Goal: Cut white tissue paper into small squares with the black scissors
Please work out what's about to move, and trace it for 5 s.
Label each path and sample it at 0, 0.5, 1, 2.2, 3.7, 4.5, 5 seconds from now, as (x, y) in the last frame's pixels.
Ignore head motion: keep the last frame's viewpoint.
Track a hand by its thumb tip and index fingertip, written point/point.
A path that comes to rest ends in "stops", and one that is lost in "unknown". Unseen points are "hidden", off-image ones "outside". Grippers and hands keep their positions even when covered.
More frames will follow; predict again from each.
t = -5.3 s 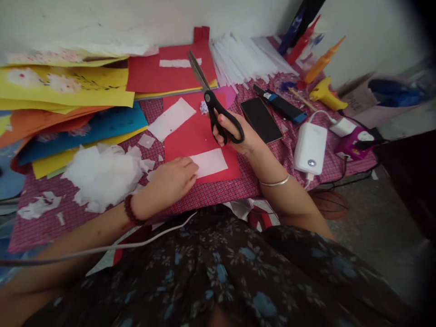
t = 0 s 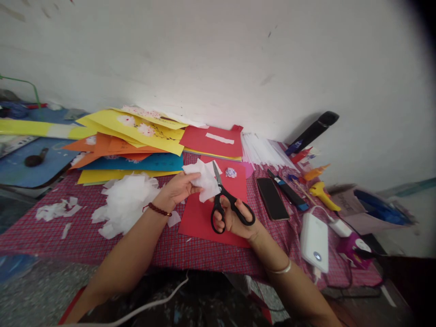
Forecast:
black scissors: (223, 193) (223, 193) (228, 189) (247, 204) stops
white tissue strip: (204, 178) (204, 176) (208, 181) (210, 210) (211, 235) (257, 260) (249, 253)
white tissue strip: hidden hidden hidden hidden hidden (205, 229) (208, 153)
left hand: (203, 175)/(200, 170) (201, 172)/(194, 172) (211, 180)/(207, 180) (219, 210)/(226, 199) (202, 245)/(202, 249) (202, 216)/(201, 217) (205, 147)/(205, 145)
right hand: (237, 199)/(214, 203) (233, 200)/(214, 202) (239, 195)/(222, 199) (252, 214)/(251, 199) (218, 250)/(218, 228) (248, 245)/(247, 250) (244, 251)/(241, 254)

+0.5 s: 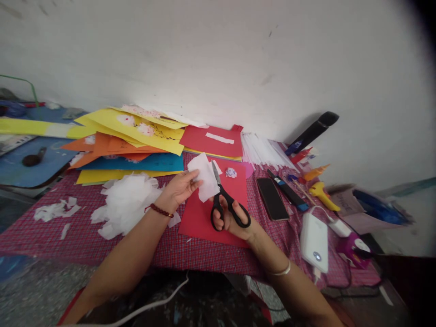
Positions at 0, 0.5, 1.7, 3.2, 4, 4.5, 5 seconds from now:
black scissors: (223, 193) (228, 190) (247, 204) stops
white tissue strip: (204, 176) (208, 182) (210, 210) (212, 235) (257, 260) (249, 253) (263, 246)
white tissue strip: hidden hidden hidden hidden (205, 229) (208, 153) (211, 152)
left hand: (201, 172)/(194, 172) (212, 180)/(208, 180) (220, 211)/(226, 199) (202, 245)/(203, 249) (202, 216)/(201, 217) (205, 147)/(205, 145) (248, 186)/(239, 190)
right hand: (234, 201)/(214, 202) (239, 195)/(222, 199) (252, 214)/(251, 199) (218, 251)/(218, 228) (248, 245)/(247, 250) (244, 251)/(242, 254) (250, 233)/(252, 235)

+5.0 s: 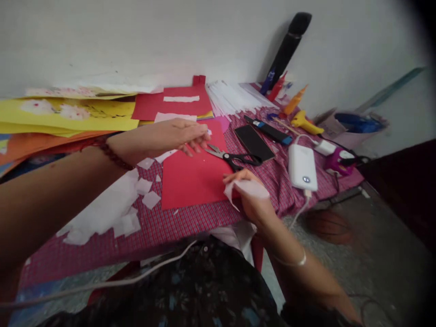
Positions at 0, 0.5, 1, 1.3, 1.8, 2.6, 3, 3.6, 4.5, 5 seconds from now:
white tissue strip: (247, 190) (202, 193) (176, 206) (195, 190) (199, 201) (209, 201) (202, 194) (203, 194) (199, 204) (201, 201)
left hand: (208, 131)/(208, 144) (184, 183)/(188, 179) (145, 217)/(139, 217) (167, 198)/(170, 188) (170, 207)/(178, 199) (200, 195)/(200, 197) (192, 209)/(200, 208) (183, 200)/(184, 202) (179, 215)/(182, 213) (185, 211)/(178, 212)
right hand: (230, 183)/(234, 185) (200, 201)/(199, 190) (200, 201)/(204, 189) (215, 191)/(213, 177) (221, 199)/(217, 181) (216, 212)/(206, 200) (218, 219)/(202, 197) (222, 198)/(218, 201) (223, 200)/(222, 204) (228, 195)/(229, 202)

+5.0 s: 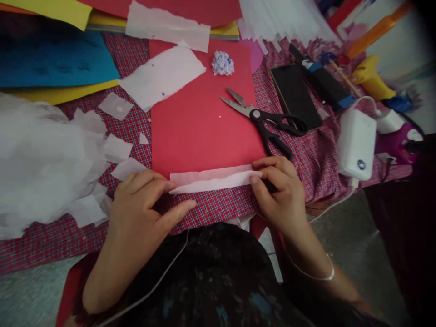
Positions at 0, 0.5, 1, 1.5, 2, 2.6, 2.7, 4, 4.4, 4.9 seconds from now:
white tissue strip: (214, 180) (214, 179) (211, 178) (213, 178) (214, 178) (206, 179) (205, 179) (187, 148) hidden hidden
left hand: (189, 193)/(178, 194) (176, 184)/(170, 194) (177, 186)/(170, 193) (168, 188)/(181, 161) (192, 198)/(203, 185) (185, 193)/(187, 179) (186, 195)/(185, 175) (228, 163)/(224, 163) unknown
right hand: (254, 175)/(254, 184) (251, 175)/(254, 184) (251, 172)/(256, 184) (257, 172)/(254, 170) (259, 175)/(252, 167) (221, 218)/(228, 175) (227, 210)/(231, 175) (208, 181)/(215, 180) (274, 145)/(268, 121) (271, 148)/(268, 115)

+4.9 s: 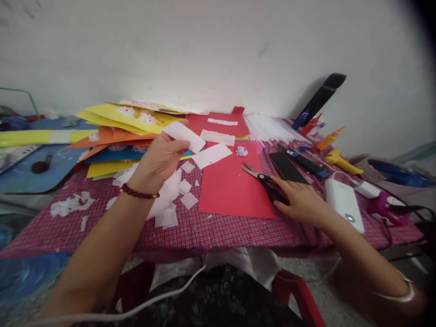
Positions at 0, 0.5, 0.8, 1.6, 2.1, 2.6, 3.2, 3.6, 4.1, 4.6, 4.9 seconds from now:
black scissors: (264, 180) (281, 170) (234, 167) (231, 174) (230, 175) (227, 177) (227, 178) (229, 175) (229, 177) (229, 174) (228, 173)
white tissue strip: (185, 136) (182, 131) (181, 135) (189, 136) (188, 139) (190, 145) (194, 152) (197, 155) (194, 146) (197, 148) (199, 150)
left hand: (195, 143)/(189, 118) (191, 144)/(185, 121) (187, 145)/(181, 142) (189, 149)/(184, 147) (203, 153)/(200, 144) (206, 159)/(204, 144) (212, 167)/(211, 145) (215, 175)/(219, 154) (193, 143)/(197, 146) (202, 153)/(197, 156) (206, 157)/(202, 160)
right hand: (275, 198)/(270, 177) (274, 183)/(273, 168) (245, 175)/(229, 171) (258, 181)/(228, 180) (259, 179)/(230, 185) (246, 182)/(227, 187) (244, 181)/(222, 188) (250, 177)/(228, 188) (249, 179)/(231, 191) (248, 178)/(230, 189) (245, 179)/(228, 188)

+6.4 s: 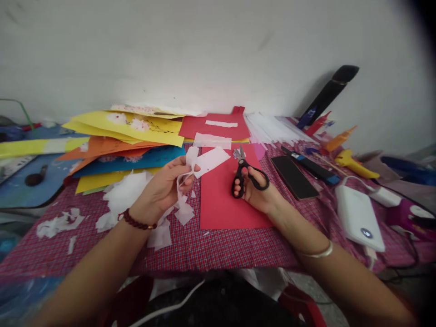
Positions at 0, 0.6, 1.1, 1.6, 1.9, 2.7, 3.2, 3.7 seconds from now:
black scissors: (245, 170) (238, 171) (240, 169) (238, 175) (250, 157) (252, 166) stops
white tissue strip: (189, 173) (222, 122) (224, 132) stops
white tissue strip: (213, 141) (213, 141) (213, 141) (220, 140) (214, 125) (234, 216) (234, 195) (235, 214)
left hand: (196, 170)/(193, 165) (225, 118)/(223, 120) (221, 122)/(221, 120) (215, 146)/(212, 148) (211, 125)/(209, 129) (223, 223)/(218, 228) (222, 197)/(219, 197) (219, 226)/(222, 225)
right hand: (245, 165)/(239, 174) (240, 181)/(235, 186) (241, 177)/(235, 184) (236, 188)/(229, 186) (246, 168)/(242, 158) (243, 192)/(240, 176) (250, 195)/(244, 196) (256, 216)/(254, 221)

